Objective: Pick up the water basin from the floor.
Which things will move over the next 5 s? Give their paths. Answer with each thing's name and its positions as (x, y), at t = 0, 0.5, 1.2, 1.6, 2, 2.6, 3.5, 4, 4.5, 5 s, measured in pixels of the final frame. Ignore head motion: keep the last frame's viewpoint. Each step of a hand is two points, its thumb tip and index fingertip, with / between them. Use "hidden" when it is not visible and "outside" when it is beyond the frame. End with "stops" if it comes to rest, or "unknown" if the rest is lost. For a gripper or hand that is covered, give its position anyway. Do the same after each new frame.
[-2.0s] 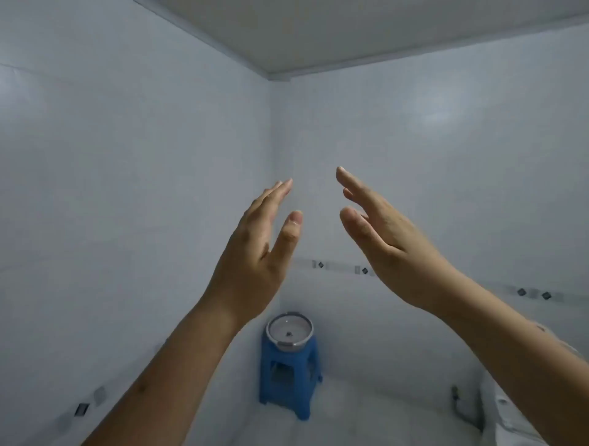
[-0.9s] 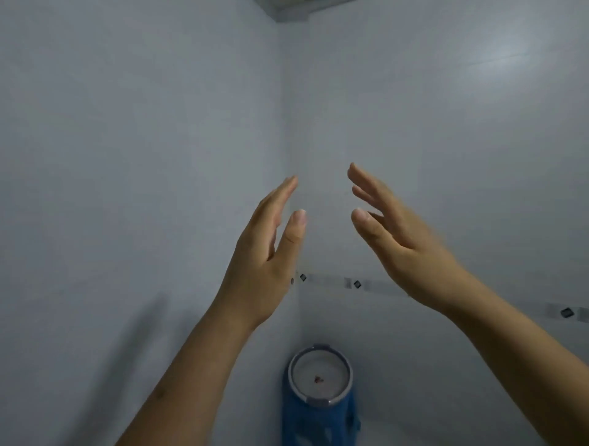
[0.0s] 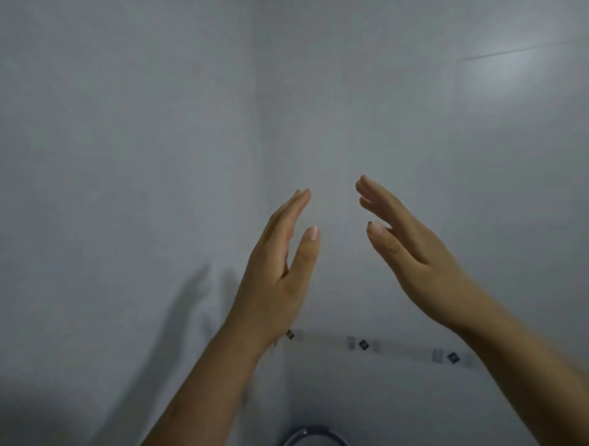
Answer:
white plastic basin with purple rim: (315, 440) (315, 440) (315, 440) (315, 440) (315, 440) (315, 440) (315, 440) outside outside (383, 426)
left hand: (313, 228)/(311, 189) (296, 206)/(296, 186) (283, 175)/(287, 161) (295, 186)/(300, 172) (307, 233)/(312, 225) (320, 320)/(325, 318) outside outside (299, 438)/outside (342, 377)/(343, 397)
right hand: (374, 220)/(366, 174) (327, 202)/(325, 180) (298, 175)/(303, 160) (318, 179)/(322, 166) (330, 228)/(331, 220) (347, 313)/(345, 314) outside outside outside (449, 427)/(440, 443)

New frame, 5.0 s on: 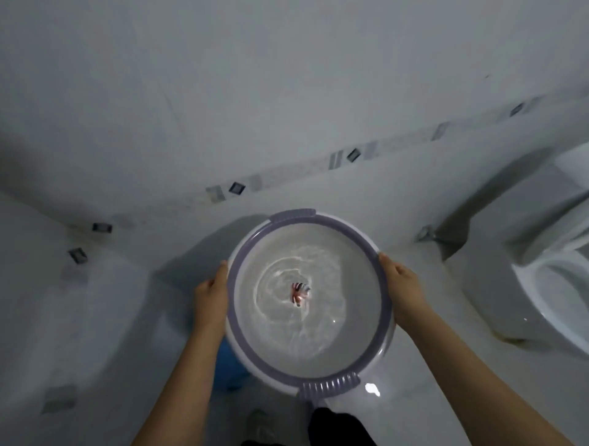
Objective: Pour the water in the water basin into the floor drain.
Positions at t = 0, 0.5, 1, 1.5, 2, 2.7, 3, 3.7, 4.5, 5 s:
white plastic basin with purple rim: (306, 301) (486, 341) outside hidden hidden hidden hidden hidden outside outside
left hand: (226, 264)/(238, 286) (304, 203)/(307, 221) (495, 254)/(485, 269) outside outside outside outside outside outside outside
right hand: (379, 256)/(370, 276) (525, 238)/(503, 256) outside unknown

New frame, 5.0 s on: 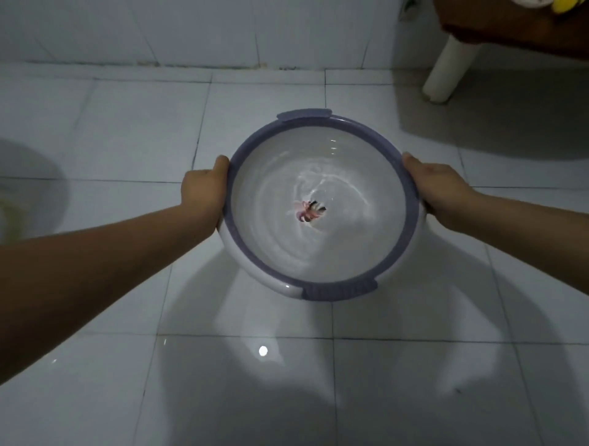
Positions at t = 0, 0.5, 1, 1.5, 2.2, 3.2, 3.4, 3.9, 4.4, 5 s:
white plastic basin with purple rim: (320, 204) (287, 167) (284, 151) (298, 137) (295, 123) (303, 115) (305, 110) (303, 99) (297, 89) (294, 86)
left hand: (220, 160)/(229, 185) (212, 146)/(208, 159) (219, 137)/(211, 143) (232, 121)/(227, 130) (230, 105)/(223, 108) (234, 100)/(225, 100) (235, 92)/(224, 90) (230, 81)/(221, 79) (224, 70)/(216, 72) (222, 67)/(212, 65)
right hand: (403, 152)/(397, 183) (354, 139)/(360, 152) (343, 130)/(353, 136) (360, 116)/(367, 126) (361, 104)/(365, 114) (372, 94)/(377, 104) (376, 89)/(380, 99) (378, 78)/(381, 85) (373, 72)/(377, 81) (372, 69)/(375, 77)

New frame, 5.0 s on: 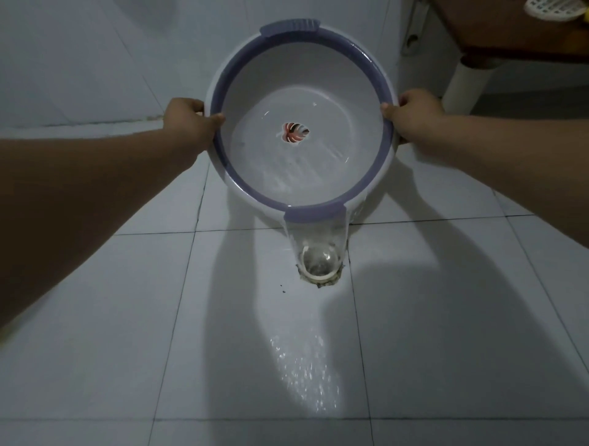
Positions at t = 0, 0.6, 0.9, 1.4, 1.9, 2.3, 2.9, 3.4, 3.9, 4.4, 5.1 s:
white plastic basin with purple rim: (301, 126) (301, 125) (301, 122) (304, 121) (303, 116) (305, 119) (304, 126) (304, 126) (302, 127) (302, 132) (305, 137)
left hand: (224, 113)/(214, 113) (222, 115)/(212, 115) (223, 114)/(211, 114) (223, 114)/(209, 112) (222, 111)/(213, 109) (222, 117)/(216, 114) (224, 127)/(218, 125) (223, 126)/(219, 123) (220, 127)/(215, 124) (221, 136)/(218, 131) (225, 144)/(220, 140)
right hand: (383, 102)/(387, 109) (381, 102)/(386, 108) (383, 100)/(387, 108) (387, 100)/(391, 106) (386, 96)/(392, 102) (388, 98)/(393, 106) (387, 107)/(392, 114) (389, 110)/(393, 115) (388, 112)/(392, 115) (388, 115)/(393, 118) (390, 122)/(395, 122)

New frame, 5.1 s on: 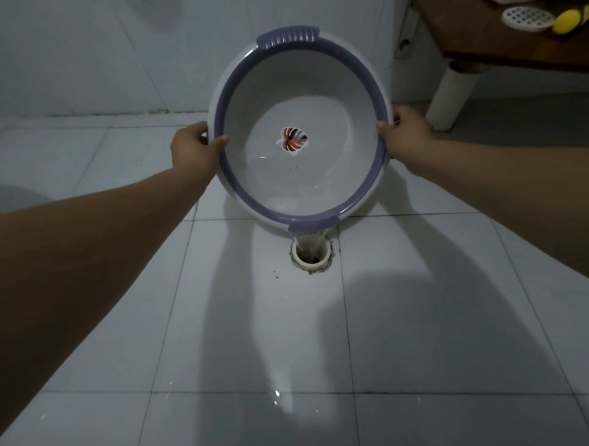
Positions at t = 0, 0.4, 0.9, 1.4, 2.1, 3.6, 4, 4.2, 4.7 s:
white plastic basin with purple rim: (300, 131) (302, 135) (302, 135) (303, 143) (304, 145) (308, 116) (309, 102) (311, 99) (309, 119)
left hand: (225, 135)/(220, 132) (229, 140)/(223, 135) (229, 141)/(224, 137) (231, 149)/(225, 145) (233, 153)/(224, 146) (225, 130)/(212, 127) (223, 121)/(201, 117) (222, 120)/(199, 115) (222, 147)/(204, 135)
right hand: (380, 120)/(385, 120) (383, 126)/(388, 127) (382, 127)/(387, 130) (379, 138)/(385, 137) (381, 143)/(389, 143) (400, 122)/(409, 115) (407, 109)/(416, 103) (412, 109)/(420, 101) (407, 135)/(418, 125)

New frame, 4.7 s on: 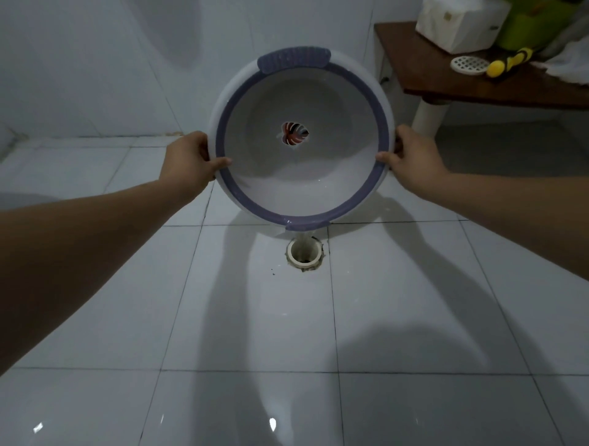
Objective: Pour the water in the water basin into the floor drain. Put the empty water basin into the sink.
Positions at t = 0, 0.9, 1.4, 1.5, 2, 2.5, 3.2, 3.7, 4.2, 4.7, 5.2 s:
white plastic basin with purple rim: (300, 139) (304, 184) (306, 190) (306, 191) (303, 195) (302, 193) (306, 227) (310, 232) (300, 193) outside hidden
left hand: (231, 160)/(217, 150) (238, 211)/(232, 196) (238, 219)/(230, 223) (237, 221)/(229, 224) (234, 234)/(246, 217) (229, 230)/(231, 224) (244, 195)/(233, 214) (251, 202)/(244, 219) (227, 161)/(222, 178) outside unknown
right hand: (378, 152)/(387, 144) (375, 205)/(386, 196) (378, 212)/(382, 207) (378, 214)/(382, 208) (379, 220)/(381, 215) (379, 219)/(379, 213) (371, 182)/(370, 203) (370, 189)/(368, 204) (376, 149)/(373, 172) outside unknown

